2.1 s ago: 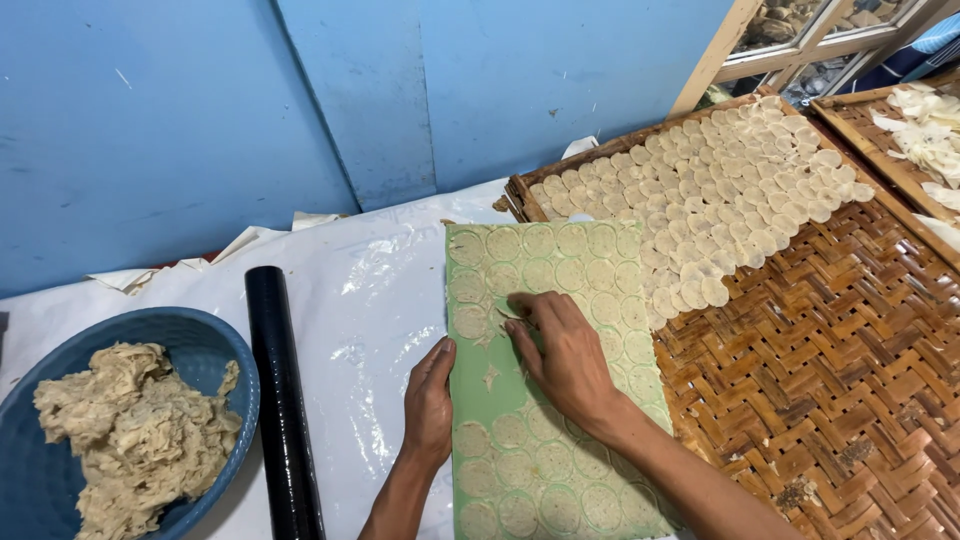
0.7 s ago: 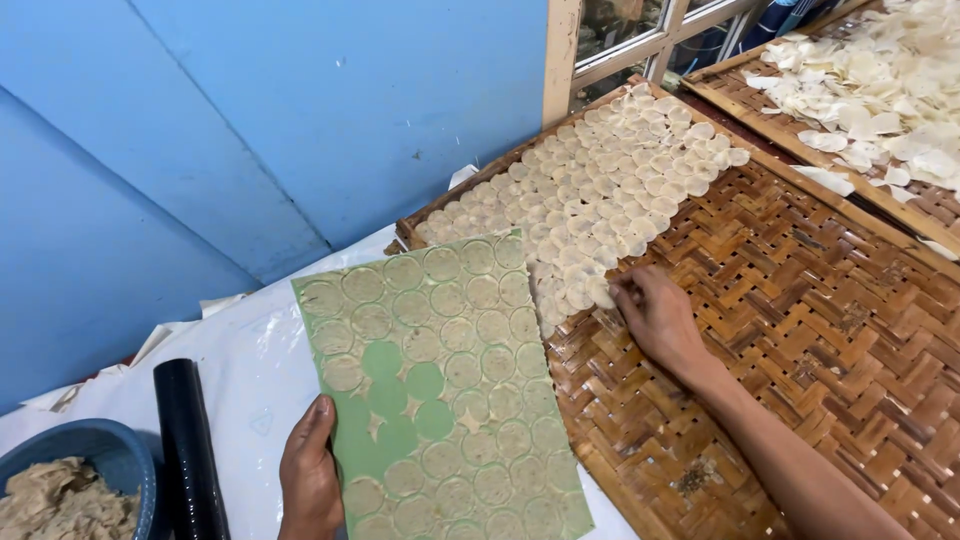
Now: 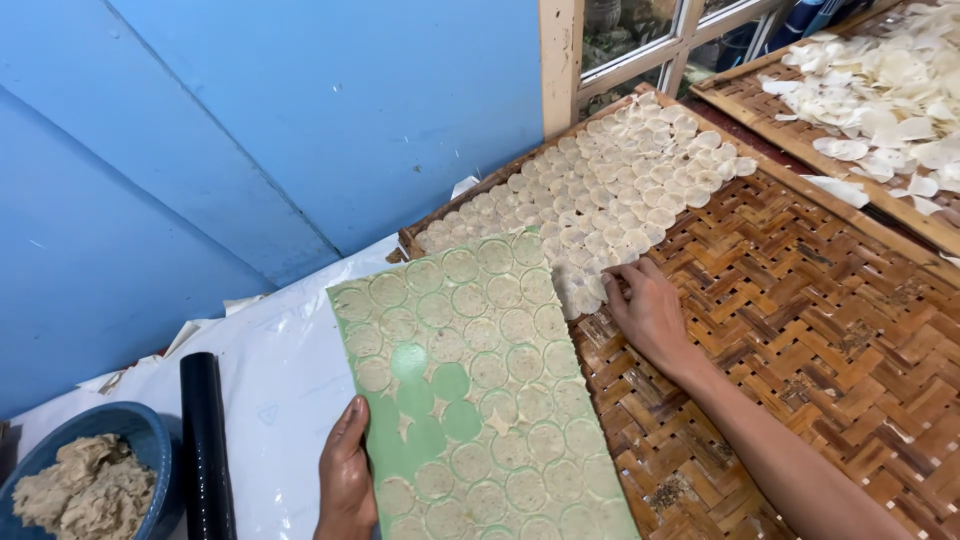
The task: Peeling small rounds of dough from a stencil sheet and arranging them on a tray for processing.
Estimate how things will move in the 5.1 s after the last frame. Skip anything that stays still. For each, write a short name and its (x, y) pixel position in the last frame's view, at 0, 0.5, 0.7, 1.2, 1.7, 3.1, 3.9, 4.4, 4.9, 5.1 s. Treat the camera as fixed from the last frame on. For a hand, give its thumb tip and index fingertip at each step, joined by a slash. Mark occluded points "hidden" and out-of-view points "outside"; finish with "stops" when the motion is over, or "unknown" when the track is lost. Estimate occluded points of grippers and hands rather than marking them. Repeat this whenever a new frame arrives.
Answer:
green stencil sheet: (473, 393) (518, 371) (519, 375) (509, 372) (514, 374) (517, 384) stops
small dough round: (374, 374) (428, 334) (430, 326) (427, 336) (431, 346) (612, 282) hidden hidden hidden hidden
small dough round: (446, 345) (489, 316) (487, 308) hidden hidden (488, 323) (479, 322) (473, 329) (482, 315) (487, 310)
small dough round: (483, 334) (526, 305) (526, 301) hidden hidden (525, 320) hidden hidden hidden hidden
small dough round: (470, 300) (513, 275) (512, 271) (500, 283) (504, 287) (511, 289) (502, 288) stops
small dough round: (399, 324) (449, 294) (453, 288) (448, 297) stops
small dough round: (365, 341) (421, 304) (424, 296) (425, 306) stops
small dough round: (435, 310) (482, 285) (483, 279) (475, 290) stops
small dough round: (459, 266) (506, 243) (505, 242) (494, 254) stops
left hand: (360, 406)/(386, 391) (413, 364)/(438, 353) (418, 355)/(442, 343) (419, 364)/(447, 347) (422, 366)/(452, 349) (420, 367)/(443, 356) stops
right hand: (606, 283)/(609, 276) (622, 316)/(624, 298) (566, 342)/(565, 322) (442, 353)/(444, 328) (439, 357)/(440, 346) (623, 280)/(629, 269) (499, 349)/(501, 330) (487, 340)/(489, 325) (502, 323)/(503, 312) (509, 314)/(509, 305)

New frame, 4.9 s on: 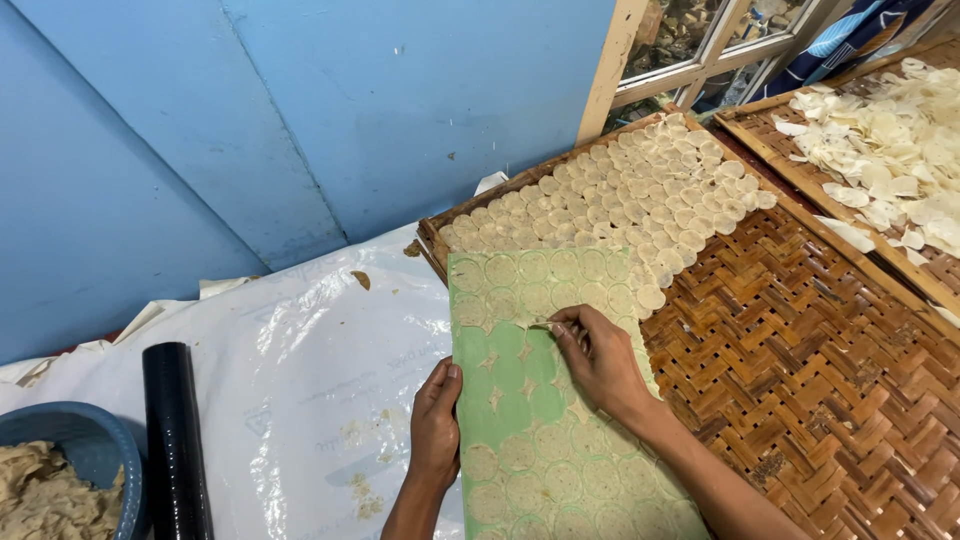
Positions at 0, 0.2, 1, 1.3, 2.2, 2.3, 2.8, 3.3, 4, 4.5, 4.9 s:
small dough round: (542, 324) (545, 318) (649, 329) (665, 303) (648, 299) (648, 299) (648, 299) (648, 299) (648, 299) hidden hidden
small dough round: hidden hidden (574, 330) (571, 331) (570, 329) (569, 328) (578, 331) (574, 336) (580, 335) (624, 326) (676, 294)
right hand: (553, 333)/(553, 321) (560, 323)/(557, 314) (659, 327)/(658, 327) (678, 297)/(680, 297) (580, 342)/(578, 326) (576, 341)/(575, 320) (581, 341)/(580, 327) (575, 345)/(575, 333) (578, 347)/(578, 331) (629, 330)/(631, 316) (682, 293)/(686, 289)

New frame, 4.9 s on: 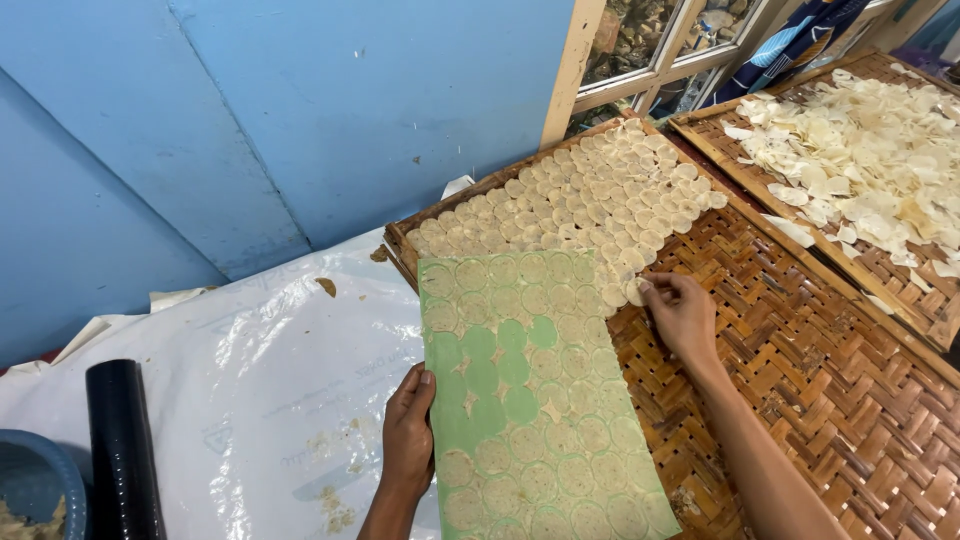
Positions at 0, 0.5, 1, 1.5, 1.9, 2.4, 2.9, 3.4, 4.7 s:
small dough round: (535, 299) (535, 300) (539, 295) (543, 302) (539, 307) (596, 306) (655, 273) stops
right hand: (643, 290)/(647, 286) (646, 274)/(652, 270) (546, 311)/(545, 287) (543, 309)/(547, 296) (546, 314)/(545, 304) (605, 307)/(603, 296) (664, 270)/(665, 264) (642, 273)/(671, 249) (482, 317)/(483, 307)

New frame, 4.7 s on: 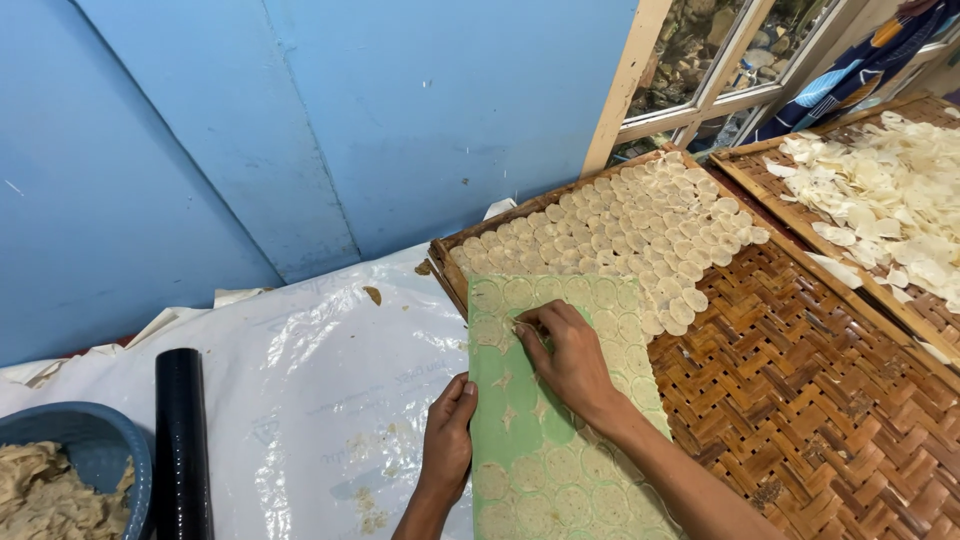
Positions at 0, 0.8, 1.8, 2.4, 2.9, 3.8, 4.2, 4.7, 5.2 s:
green stencil sheet: (570, 415) (575, 417) (575, 418) (570, 414) (572, 412) (572, 415) (576, 412) (562, 404) (614, 374)
small dough round: (513, 326) (673, 318) (710, 287) hidden hidden hidden hidden hidden hidden
small dough round: (486, 328) (489, 326) (489, 327) (488, 326) (493, 331) (498, 344) (647, 329) (714, 278) (717, 273)
small dough round: hidden (552, 320) (554, 320) hidden hidden hidden (555, 319) (545, 321) (605, 279)
small dough round: (574, 289) (580, 288) (583, 291) (577, 289) (578, 289) (579, 290) (584, 288) (577, 290) (643, 253)
left hand: (474, 388)/(496, 374) (477, 386)/(498, 374) (478, 389)/(498, 377) (475, 388)/(495, 375) (478, 388)/(500, 373) (477, 388)/(499, 375) (481, 386)/(501, 373) (464, 389)/(481, 377) (518, 332)/(532, 323)
right hand: (522, 333)/(523, 323) (674, 321)/(678, 313) (715, 285)/(718, 277) (503, 346)/(497, 315) (499, 338)/(499, 323) (511, 349)/(507, 336) (659, 332)/(655, 322) (725, 277)/(727, 277) (726, 272)/(737, 260)

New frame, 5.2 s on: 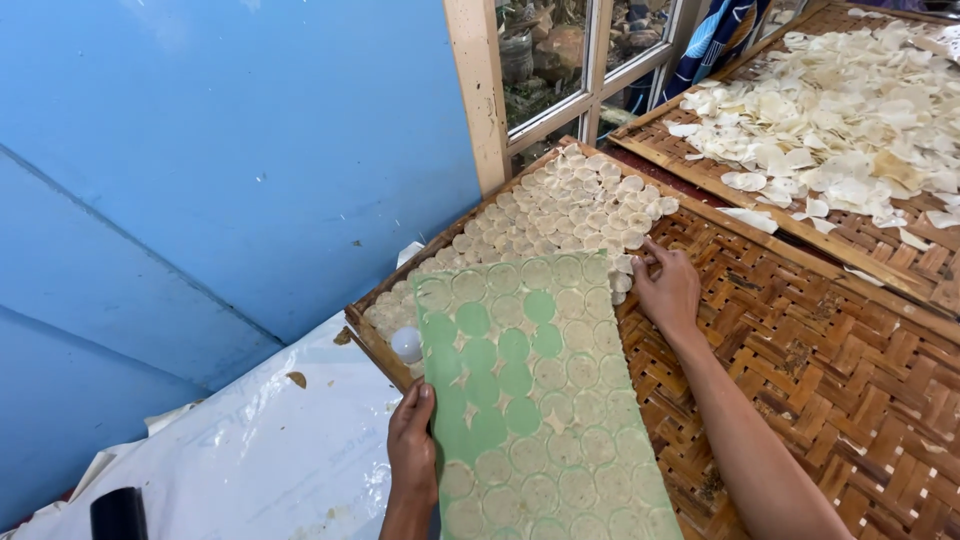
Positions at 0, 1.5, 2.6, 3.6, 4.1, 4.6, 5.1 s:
green stencil sheet: (535, 405) (550, 400) (550, 409) (554, 410) (554, 407) stops
small dough round: (506, 310) (517, 309) (507, 325) (544, 315) (613, 318) (650, 248) (654, 245)
left hand: (428, 391)/(445, 374) (449, 386)/(464, 371) (449, 387)/(462, 373) (452, 386)/(467, 374) stops
right hand: (636, 261)/(645, 245) (518, 320)/(529, 298) (517, 343)/(503, 328) (539, 326)/(540, 303) (619, 322)/(619, 314) (647, 251)/(649, 245) (646, 243)/(661, 221)

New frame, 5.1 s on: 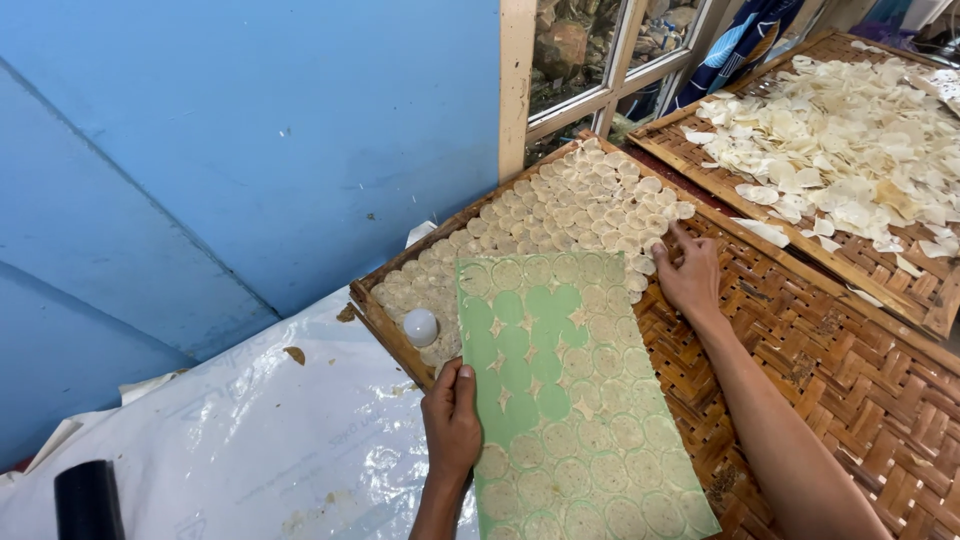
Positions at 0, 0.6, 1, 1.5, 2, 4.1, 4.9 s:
small dough round: (564, 268) (556, 270) (550, 273) (547, 266) (587, 256) hidden hidden
right hand: (656, 245)/(671, 224) (548, 287)/(545, 259) (544, 281)/(546, 267) (544, 281)/(558, 257) (600, 267)/(600, 249) unknown

